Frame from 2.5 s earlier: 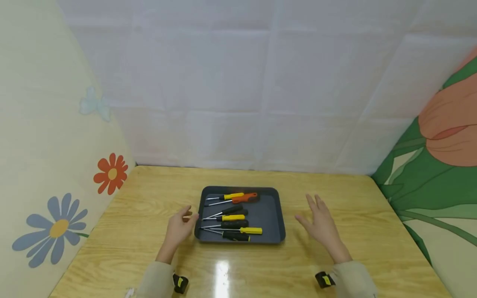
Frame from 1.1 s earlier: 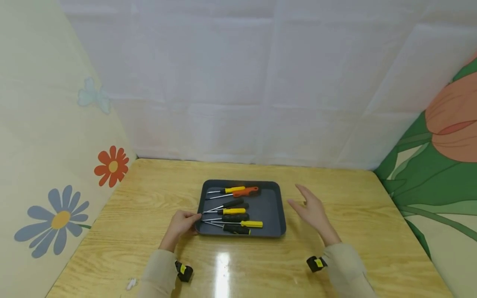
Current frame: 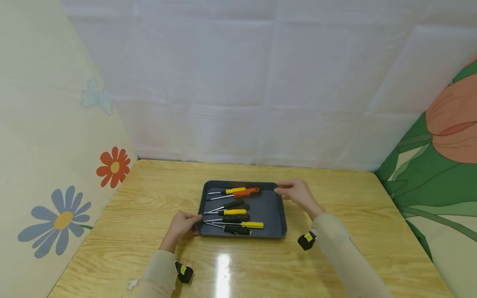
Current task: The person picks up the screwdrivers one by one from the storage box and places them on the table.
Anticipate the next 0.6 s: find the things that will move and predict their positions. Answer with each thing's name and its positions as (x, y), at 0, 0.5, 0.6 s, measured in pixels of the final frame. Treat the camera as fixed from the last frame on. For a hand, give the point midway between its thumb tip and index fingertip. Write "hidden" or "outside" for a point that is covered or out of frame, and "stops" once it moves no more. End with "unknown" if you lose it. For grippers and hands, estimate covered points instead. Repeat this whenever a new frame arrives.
right hand: (278, 188) (270, 187) (268, 188)

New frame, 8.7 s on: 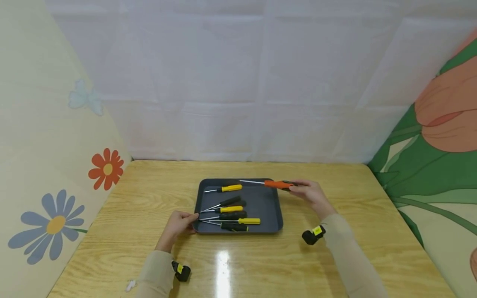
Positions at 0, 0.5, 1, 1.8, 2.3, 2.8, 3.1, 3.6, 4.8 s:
orange and black screwdriver: (270, 184) (277, 183) (288, 183) (301, 182) (304, 181) (306, 182) (305, 181) (302, 183) (295, 188)
right hand: (292, 185) (302, 187) (313, 188) (325, 188) (328, 189) (327, 189) (324, 189) (320, 194) (306, 204)

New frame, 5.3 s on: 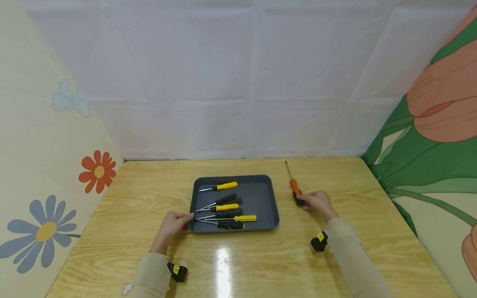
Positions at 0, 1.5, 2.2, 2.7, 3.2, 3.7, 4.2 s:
right hand: (303, 200) (309, 193) (309, 184) (298, 179) (291, 179) (282, 177) (276, 177)

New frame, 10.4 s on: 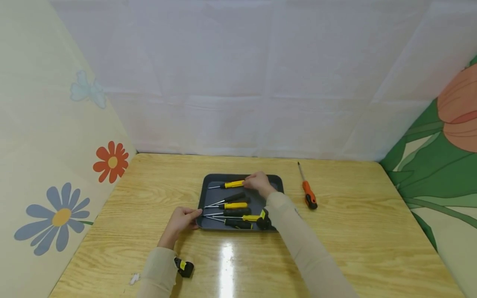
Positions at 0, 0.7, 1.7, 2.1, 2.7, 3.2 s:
small yellow and black screwdriver: (227, 185) (226, 186) (228, 185) (231, 184) (234, 185) (241, 186)
right hand: (245, 183) (241, 184) (243, 184) (246, 182) (250, 182) (258, 183)

